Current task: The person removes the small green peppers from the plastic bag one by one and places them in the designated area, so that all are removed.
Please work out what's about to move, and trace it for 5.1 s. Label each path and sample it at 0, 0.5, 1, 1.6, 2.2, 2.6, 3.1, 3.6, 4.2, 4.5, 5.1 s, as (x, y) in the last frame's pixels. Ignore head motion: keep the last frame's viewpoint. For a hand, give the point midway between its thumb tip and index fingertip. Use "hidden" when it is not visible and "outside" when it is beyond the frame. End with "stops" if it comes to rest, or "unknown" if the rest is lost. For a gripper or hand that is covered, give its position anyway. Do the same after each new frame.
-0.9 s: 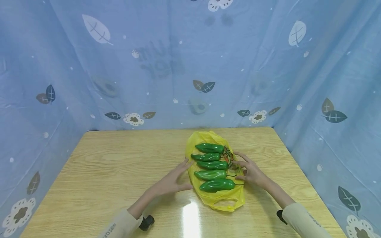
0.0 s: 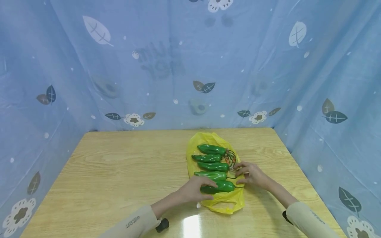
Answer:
green pepper: (218, 187) (219, 188) (218, 188) (214, 188) (198, 192) (190, 192) (177, 194) (168, 178) (166, 158) (164, 151) (159, 144)
left hand: (217, 194) (217, 191) (215, 190) (210, 189) (193, 193) (186, 193) (172, 195) (163, 179) (162, 160) (161, 153) (156, 145)

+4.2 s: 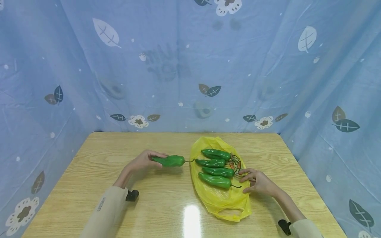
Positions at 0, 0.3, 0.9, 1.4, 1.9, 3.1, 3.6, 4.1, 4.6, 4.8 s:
green pepper: (169, 161) (168, 154) (163, 146) stops
left hand: (165, 163) (164, 156) (160, 148) (161, 146) (161, 145) (165, 144) (176, 158) (190, 179) (202, 196) (207, 196)

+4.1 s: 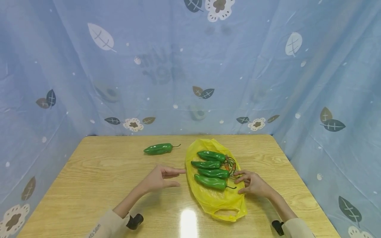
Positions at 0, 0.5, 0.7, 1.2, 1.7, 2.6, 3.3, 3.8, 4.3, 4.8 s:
light green pepper: (211, 182) (211, 182) (211, 182) (212, 183) (212, 183) (212, 187) (209, 183) (203, 192) (192, 216) (175, 222)
left hand: (183, 180) (196, 196) (201, 197) (209, 186) (209, 183) (210, 188) (206, 185) (199, 194) (188, 219) (170, 224)

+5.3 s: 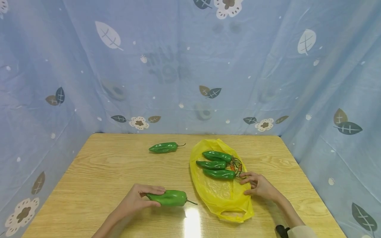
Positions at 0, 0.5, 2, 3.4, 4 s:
light green pepper: (168, 198) (166, 171) (164, 160) (161, 159) (161, 159)
left hand: (162, 201) (160, 174) (161, 162) (145, 157) (137, 167)

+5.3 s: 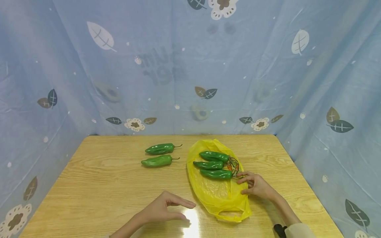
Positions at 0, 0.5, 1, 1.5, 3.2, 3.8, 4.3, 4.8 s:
green pepper: (217, 174) (217, 174) (217, 174) (219, 174) (218, 180) (213, 200) (194, 222) (181, 233)
left hand: (190, 213) (208, 211) (215, 185) (218, 177) (214, 184) (208, 205) (189, 225) (176, 235)

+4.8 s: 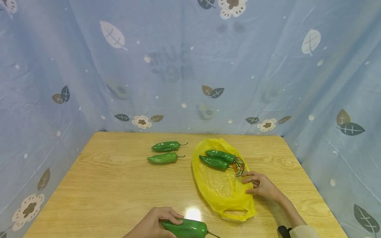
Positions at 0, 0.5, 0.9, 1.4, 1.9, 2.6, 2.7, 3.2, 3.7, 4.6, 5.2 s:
green pepper: (186, 229) (176, 207) (169, 187) (166, 170) stops
left hand: (180, 230) (171, 211) (165, 192) (162, 174) (164, 170) (163, 171) (163, 171) (163, 171) (154, 169) (144, 180) (167, 193)

